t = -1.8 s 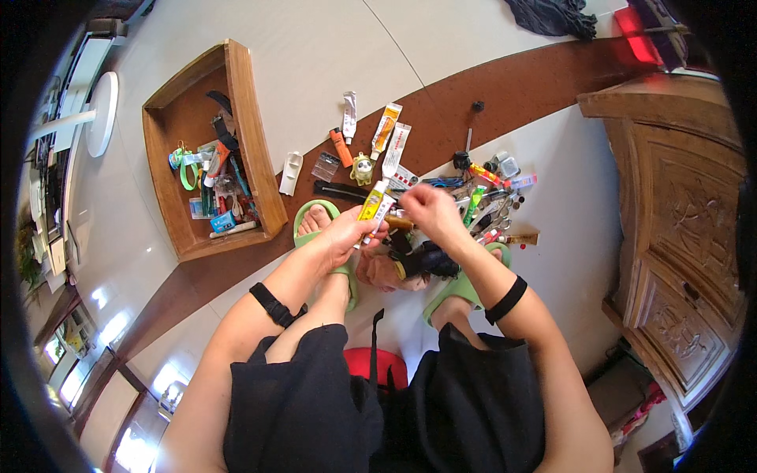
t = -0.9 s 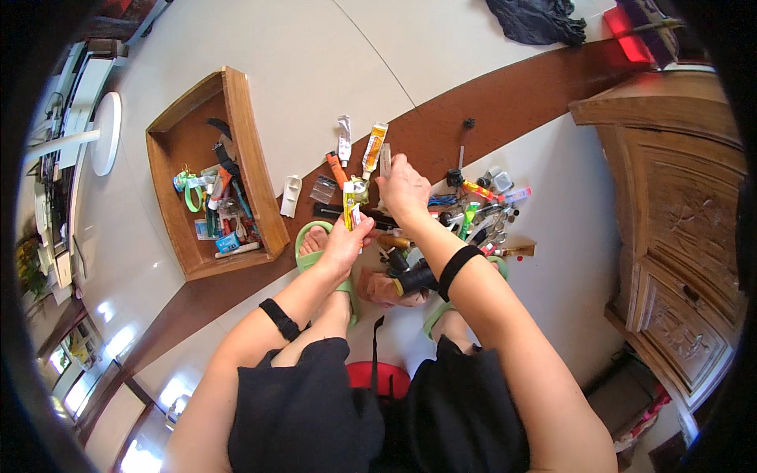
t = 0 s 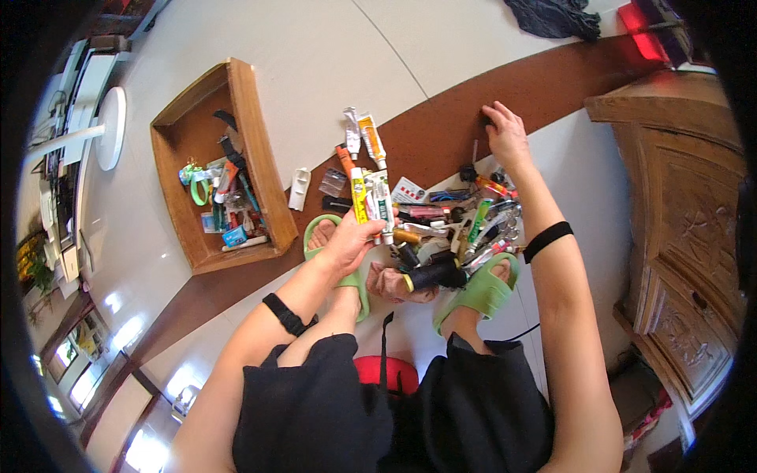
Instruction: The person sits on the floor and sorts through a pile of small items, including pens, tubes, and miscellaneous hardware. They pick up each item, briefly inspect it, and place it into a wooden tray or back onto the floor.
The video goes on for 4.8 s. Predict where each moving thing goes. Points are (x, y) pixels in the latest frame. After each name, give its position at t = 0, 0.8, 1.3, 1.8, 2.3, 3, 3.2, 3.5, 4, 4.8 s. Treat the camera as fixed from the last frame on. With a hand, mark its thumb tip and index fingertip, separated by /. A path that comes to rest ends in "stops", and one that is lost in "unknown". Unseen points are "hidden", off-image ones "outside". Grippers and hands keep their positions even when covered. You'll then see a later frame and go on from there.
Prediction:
yellow ointment tube: (358, 196) (366, 204) (369, 207) (378, 201) (205, 196) (234, 195) (242, 194) stops
white ointment tube: (383, 208) (378, 213) (380, 215) (389, 210) (219, 191) hidden hidden hidden hidden hidden
black round plastic part: (468, 173) (468, 173) (467, 172) (414, 226) hidden hidden hidden hidden hidden hidden
black thread spool with yellow core: (429, 277) (429, 277) (429, 277) (429, 277) (429, 277) (429, 277) (429, 277) (429, 275) (411, 240) (399, 246)
black thread spool: hidden hidden hidden hidden hidden hidden hidden hidden (453, 293) (432, 300)
left hand: (384, 221)/(389, 204) (391, 228)/(391, 216) (389, 231)/(390, 219) (404, 227)/(406, 215) (235, 191)/(229, 186) (241, 161)/(231, 139) (225, 179)/(208, 168) (404, 248)/(409, 232) (402, 257)/(402, 230) (389, 260)/(396, 236)
right hand: (490, 125)/(487, 106) (398, 253)/(395, 235) (470, 179)/(473, 160) (417, 240)/(423, 220) (414, 234)/(412, 217) (440, 250)/(439, 237) (450, 251)/(451, 239) (457, 271)/(458, 262) (477, 279)/(476, 270) (437, 309)/(438, 292)

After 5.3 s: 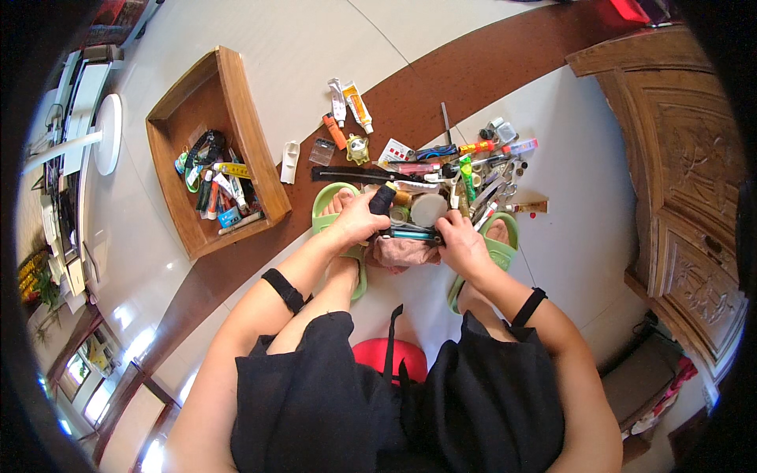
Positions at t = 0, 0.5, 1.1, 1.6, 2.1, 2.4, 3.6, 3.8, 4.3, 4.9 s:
black thread spool with yellow core: (383, 199) (396, 207) (384, 198) (381, 190) (377, 264) (300, 224) (198, 225) stops
black thread spool: (429, 248) (425, 225) (428, 210) (425, 202) (402, 227) (303, 189) hidden hidden hidden hidden
pink cloth: (403, 252) (403, 252) (403, 252) (403, 252) (403, 252) (403, 252) (405, 292) (413, 292) stops
thin metal tweezers: hidden hidden hidden hidden hidden hidden hidden hidden (380, 197) (357, 179)
left hand: (389, 224)/(387, 209) (411, 233)/(413, 203) (406, 218)/(406, 199) (405, 207)/(400, 186) (423, 251)/(419, 210) (311, 186)/(308, 163) (395, 232)/(403, 221) (389, 235)/(402, 220) (389, 221)/(392, 216) (377, 195)/(381, 202)
right hand: (447, 245)/(440, 225) (422, 220)/(411, 194) (416, 213)/(418, 187) (433, 194)/(433, 185) (415, 196)/(401, 186) (390, 199)/(378, 181) (424, 297)/(420, 289) (450, 249)/(450, 246) (443, 246)/(442, 241) (428, 225)/(430, 200)

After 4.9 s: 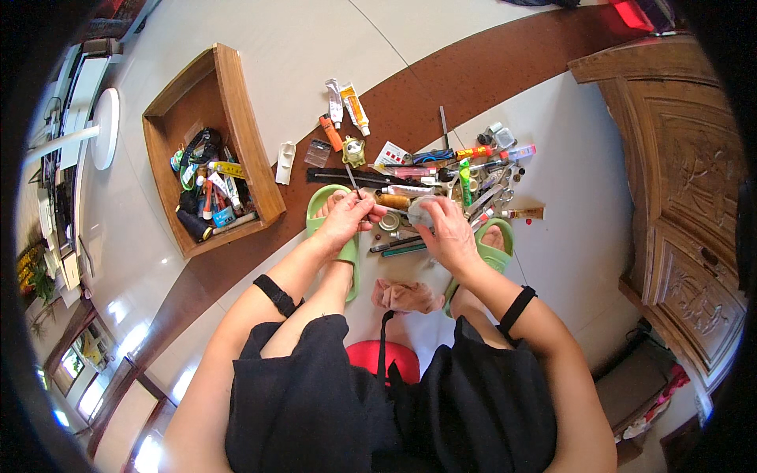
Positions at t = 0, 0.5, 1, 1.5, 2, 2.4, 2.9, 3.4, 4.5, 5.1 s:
thin metal tweezers: (352, 181) (343, 183) (324, 190) (305, 197) (285, 205) (381, 189) (379, 188) (377, 188) (235, 167) (297, 170)
round green and grey tin: (423, 213) (446, 205) (423, 210) (214, 137) (226, 131) stops
white tape ring: hidden (429, 202) (415, 204) (399, 208) (408, 206) (429, 201) (461, 184) stops
left hand: (372, 198)/(376, 205) (365, 198)/(368, 198) (395, 214)/(395, 215) (223, 149)/(225, 154) (271, 146)/(272, 140) (379, 211)/(374, 204) (382, 214)/(376, 199) (382, 210)/(370, 206) (201, 160)/(205, 168) (280, 161)/(289, 156)
right hand: (423, 229)/(425, 204) (441, 211)/(446, 189) (430, 209)/(428, 193) (416, 207)/(411, 198) (428, 225)/(424, 213) (436, 218)/(438, 211) (438, 219)/(438, 211) (432, 226)/(430, 216) (425, 225)/(423, 220) (409, 230)/(399, 225)

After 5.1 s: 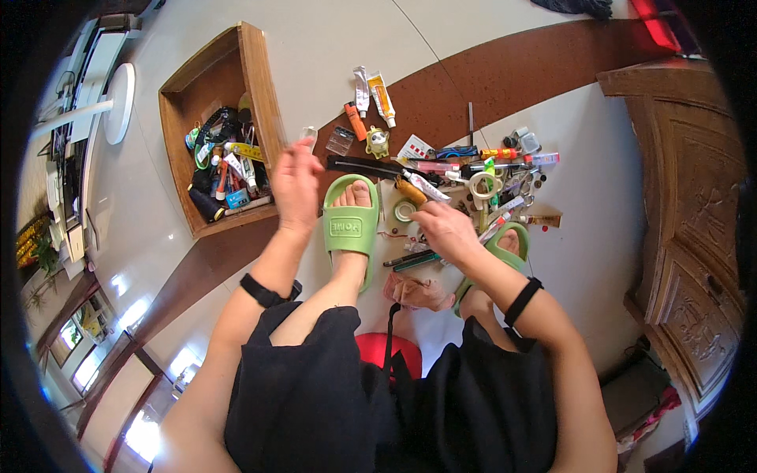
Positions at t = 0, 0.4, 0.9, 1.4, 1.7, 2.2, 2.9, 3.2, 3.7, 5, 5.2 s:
thin metal tweezers: (318, 156) (366, 164) (397, 191) (392, 177) (398, 181) (412, 218) (408, 204) (411, 203) (408, 202) (306, 162) (287, 155)
small green tape roll: (405, 210) (426, 209) (420, 221) stops
brown tube: (543, 220) (543, 220) (543, 220) (543, 220) (543, 220) (543, 220) (539, 220) (533, 219) (533, 194) (435, 205) (329, 148)
left hand: (302, 146)/(312, 141) (370, 183)/(369, 189) (387, 201)/(371, 186) (381, 193)/(370, 185) (387, 190)/(379, 184) (417, 228)/(414, 237) (408, 223)/(405, 232) (414, 220)/(412, 228) (412, 217)/(411, 226) (440, 194)/(442, 201) (331, 140)/(337, 147)
right hand: (426, 226)/(417, 220) (431, 223)/(433, 214) (440, 228)/(441, 220) (456, 224)/(457, 219) (463, 234)/(465, 230) (514, 226)/(516, 220) (534, 228)/(539, 216) (540, 226)/(545, 217) (529, 210)/(533, 197) (426, 248)/(425, 220) (436, 245)/(431, 222)

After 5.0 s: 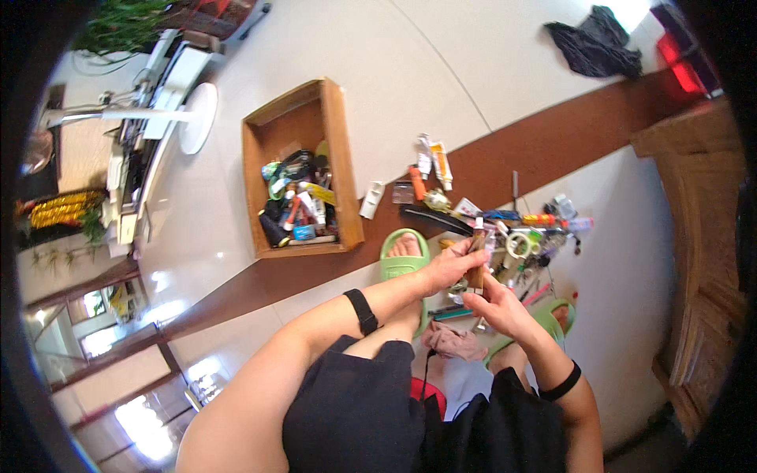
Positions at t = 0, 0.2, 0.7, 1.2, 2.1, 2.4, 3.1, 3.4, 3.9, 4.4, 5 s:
thin metal tweezers: (372, 211) (357, 202) (303, 161) hidden hidden hidden hidden hidden hidden hidden hidden
white tape ring: (519, 245) (519, 245) (519, 245) (517, 245) (472, 285) stops
brown tube: (477, 260) (394, 201) hidden hidden hidden hidden hidden hidden hidden hidden hidden
pink and blue slim case: (577, 223) (577, 223) (577, 223) (577, 223) (566, 230) (559, 239) (509, 236) (466, 252) (465, 272) (465, 279) (461, 282)
coiled blue cable: (502, 215) (502, 215) (502, 215) (502, 215) (502, 215) (502, 215) (502, 222) (460, 239) (461, 251) (464, 259) (463, 261)
small clear plastic box: (565, 208) (565, 208) (565, 208) (565, 208) (565, 208) (565, 208) (565, 208) (565, 208) (551, 229) (543, 238) (533, 249)
red and orange glue tube: (539, 220) (539, 220) (539, 220) (539, 220) (539, 220) (539, 220) (539, 220) (539, 220) (539, 220) (531, 240) (515, 255)
small black cap: hidden hidden (557, 209) (557, 209) (557, 209) (557, 209) (557, 209) (557, 209) (557, 209) (544, 224) (584, 261)
left hand: (483, 252)/(484, 259) (395, 195)/(400, 201) (317, 161)/(312, 168) (417, 211)/(417, 198) (458, 292)/(460, 298) (457, 289)/(461, 295) (467, 270)/(471, 270) (471, 256)/(473, 255) (467, 264)/(469, 270) (468, 272)/(468, 271) (467, 274)/(468, 274)
right hand: (465, 297)/(468, 275) (474, 296)/(473, 276) (511, 280)/(507, 275) (516, 269)/(519, 253) (572, 235)/(569, 226) (567, 245)/(568, 235) (503, 244)/(512, 238) (464, 269)/(467, 254) (544, 234)/(548, 223) (538, 230)/(538, 222) (581, 266)/(582, 266)

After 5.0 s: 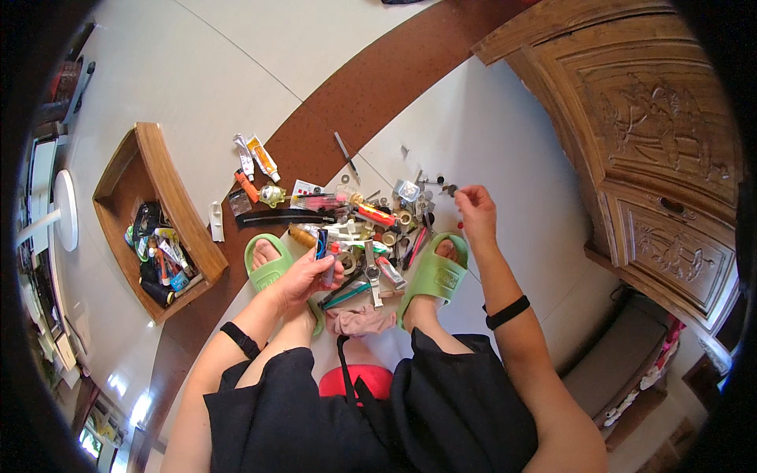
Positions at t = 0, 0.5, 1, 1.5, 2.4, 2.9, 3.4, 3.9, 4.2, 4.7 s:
pink and blue slim case: (330, 265) (330, 269) (330, 269) (328, 270) (325, 272) (328, 272) (322, 247) (286, 236) (168, 227) hidden
coiled blue cable: (322, 244) (325, 245) (325, 247) (322, 249) (320, 251) (322, 252) (308, 231) (271, 222) (154, 230) hidden
small metal piece: (405, 150) (405, 150) (405, 150) (405, 150) (405, 150) (403, 146) (335, 232) hidden hidden hidden
left hand: (332, 255)/(336, 252) (335, 258)/(341, 254) (334, 259)/(340, 256) (332, 261)/(337, 259) (330, 262)/(335, 261) (331, 262)/(335, 263) (319, 235)/(335, 231) (280, 228)/(294, 220) (166, 223)/(169, 212) (192, 204)/(179, 198)
right hand: (455, 195)/(457, 195) (431, 180)/(433, 177) (420, 177)/(428, 172) (420, 196)/(423, 195) (420, 189)/(423, 186) (406, 151)/(413, 147) (338, 242)/(344, 245) (336, 243)/(330, 245) (354, 244)/(352, 248) (361, 245)/(363, 247)

